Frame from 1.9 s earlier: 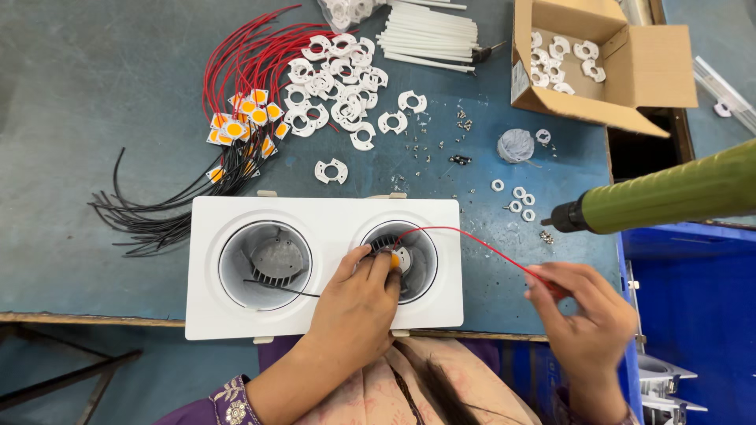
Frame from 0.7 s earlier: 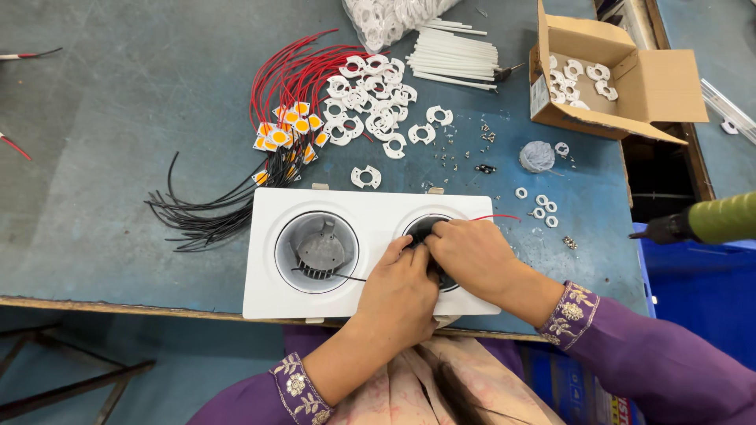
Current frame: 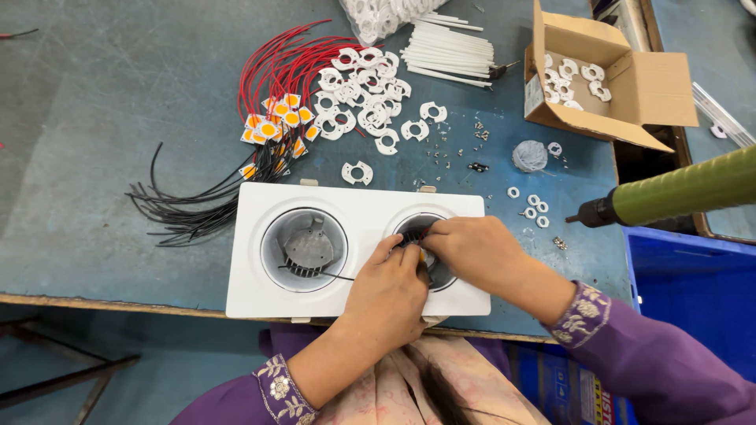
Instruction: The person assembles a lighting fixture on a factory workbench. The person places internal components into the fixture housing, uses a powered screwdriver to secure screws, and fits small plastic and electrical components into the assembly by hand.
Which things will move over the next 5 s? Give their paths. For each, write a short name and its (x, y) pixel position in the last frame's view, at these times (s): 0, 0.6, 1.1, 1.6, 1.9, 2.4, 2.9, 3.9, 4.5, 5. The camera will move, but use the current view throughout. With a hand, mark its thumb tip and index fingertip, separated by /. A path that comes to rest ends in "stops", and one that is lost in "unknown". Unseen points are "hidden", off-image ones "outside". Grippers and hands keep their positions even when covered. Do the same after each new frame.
green electric screwdriver: (679, 192) (679, 192) (686, 212) (606, 235) (591, 231) (588, 234) (586, 237) (569, 227) (584, 211) (572, 198)
left hand: (414, 314)/(413, 279) (400, 310)/(409, 278) (406, 304)/(412, 274) (413, 300)/(411, 273) (414, 296)/(411, 278) (418, 291)/(413, 278) (417, 294)/(413, 277) (419, 310)/(414, 288) (417, 305)/(412, 285) (418, 300)/(412, 285)
right hand: (440, 251)/(426, 245) outside outside/(747, 144) (627, 274)/(577, 199) (603, 266)/(564, 196) (610, 266)/(571, 196) (608, 271)/(569, 201) (605, 258)/(549, 200) (612, 238)/(551, 185) (596, 225)/(533, 179)

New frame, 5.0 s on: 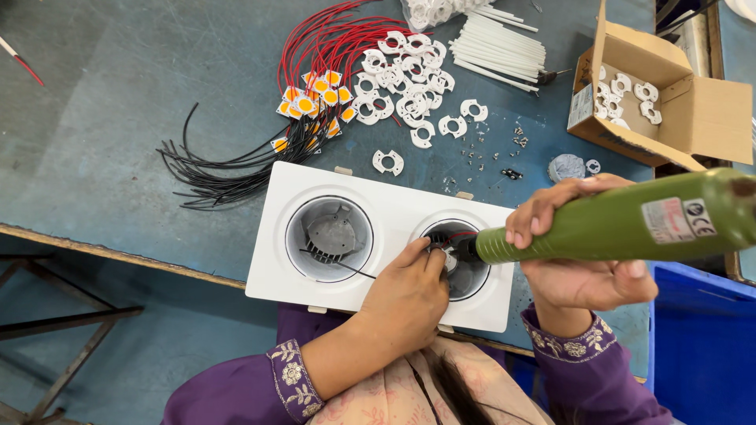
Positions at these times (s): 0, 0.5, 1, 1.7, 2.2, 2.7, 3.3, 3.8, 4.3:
green electric screwdriver: (617, 224) (614, 233) (716, 255) (754, 261) outside (746, 273) (666, 266) (633, 289) (645, 271)
left hand: (431, 304)/(427, 288) (430, 302)/(424, 286) (417, 308)/(424, 276) (504, 223)/(500, 186) (464, 163)/(465, 164) (458, 170)/(463, 168) (489, 207)/(498, 200) (428, 259)/(437, 252) (428, 253)/(437, 246)
right hand: (647, 258)/(580, 198) (639, 267)/(578, 204) outside/(747, 217) outside/(729, 232) outside/(739, 251) outside/(709, 244) (736, 252)/(711, 244) outside/(706, 287) outside/(694, 284)

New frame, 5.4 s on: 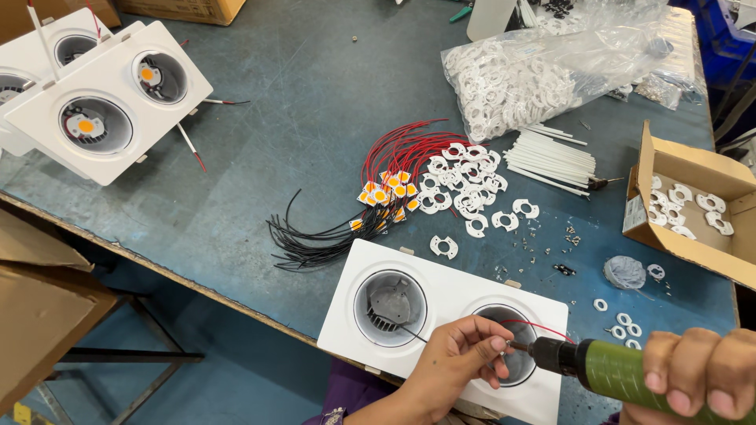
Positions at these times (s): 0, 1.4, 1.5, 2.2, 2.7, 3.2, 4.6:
green electric screwdriver: (656, 378) (679, 389) (692, 387) (677, 371) (678, 377) (722, 373) outside
left hand: (500, 340)/(508, 340) (509, 357)/(523, 321) (506, 352)/(521, 315) (483, 354)/(507, 321) (479, 353)/(508, 321) (518, 321)/(538, 312) (456, 346)/(446, 268)
right hand: (726, 390)/(725, 410) outside/(722, 373) outside/(707, 370) outside/(615, 344) outside/(625, 351) outside/(752, 352) (514, 356)/(519, 338)

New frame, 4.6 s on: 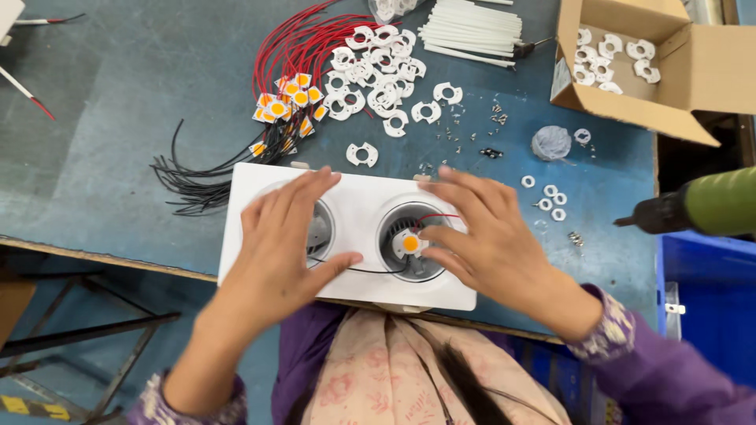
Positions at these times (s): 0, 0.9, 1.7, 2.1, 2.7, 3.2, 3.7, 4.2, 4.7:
LED chip in white holder with red and black wires: (410, 243) (396, 248) (394, 241) (394, 239) (394, 239) (395, 237) (399, 237) (403, 236) (407, 238)
left hand: (361, 259)/(334, 175) (358, 299)/(333, 205) (355, 300)/(335, 210) (355, 297)/(339, 209) (358, 298)/(339, 211) (361, 320)/(375, 262) (365, 311)/(378, 252) (371, 305)/(382, 256) (374, 306)/(382, 256)
right hand: (430, 256)/(432, 237) (402, 264)/(414, 248) (395, 256)/(413, 241) (399, 254)/(407, 236) (399, 248)/(405, 234) (399, 248)/(404, 236) (406, 242)/(407, 235) (490, 195)/(491, 186) (501, 200)/(506, 194)

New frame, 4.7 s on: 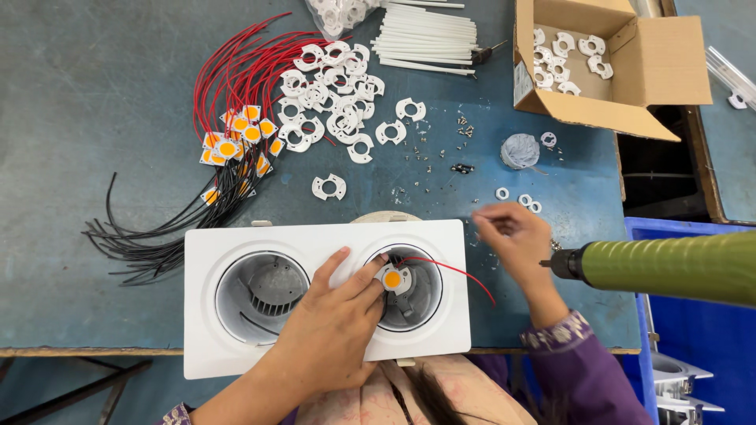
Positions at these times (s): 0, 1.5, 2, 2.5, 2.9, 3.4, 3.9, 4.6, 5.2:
green electric screwdriver: (667, 266) (709, 285) (688, 287) (656, 280) (679, 270) (683, 257) outside outside outside
LED chip in white holder with red and black wires: (393, 280) (394, 300) (396, 302) (393, 304) (393, 298) (392, 297) (392, 288) stops
left hand: (368, 358)/(369, 302) (367, 372)/(368, 329) (365, 376)/(367, 332) (366, 371)/(367, 329) (366, 365)/(365, 326) (368, 364)/(367, 321) (363, 357)/(372, 312) (362, 354)/(374, 309) (369, 354)/(376, 307)
right hand: (479, 221)/(483, 214) (634, 294)/(637, 294) (580, 305)/(580, 293) (576, 298)/(579, 289) (585, 292)/(595, 272) (564, 289)/(572, 268) (592, 277)/(615, 244) (502, 234)/(501, 224) (482, 228)/(477, 221)

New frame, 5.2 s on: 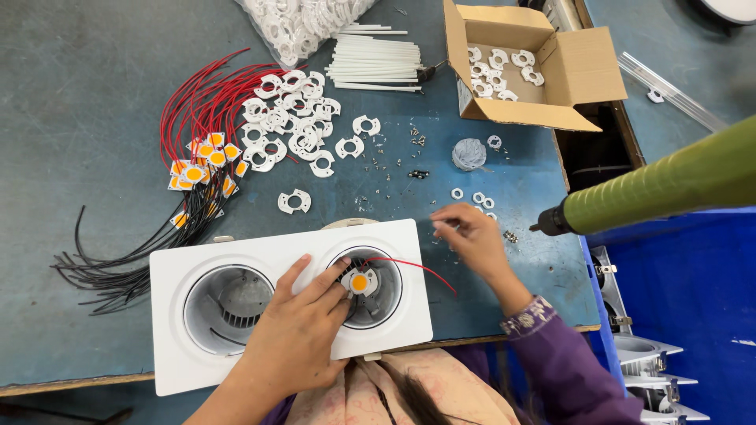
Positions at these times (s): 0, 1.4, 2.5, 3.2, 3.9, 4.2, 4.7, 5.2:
green electric screwdriver: (656, 185) (650, 235) (602, 234) (569, 240) (577, 234) (579, 228) (591, 233) (588, 236)
left hand: (339, 350)/(342, 305) (335, 353)/(345, 304) (340, 356)/(336, 310) (339, 351)/(334, 313) (340, 356)/(337, 317) (343, 358)/(335, 320) stops
right hand: (440, 224)/(435, 218) (506, 270)/(510, 259) (501, 265)/(507, 249) (492, 260)/(500, 246) (511, 254)/(516, 242) (520, 250)/(524, 233) (529, 253)/(535, 236) (518, 261)/(521, 243)

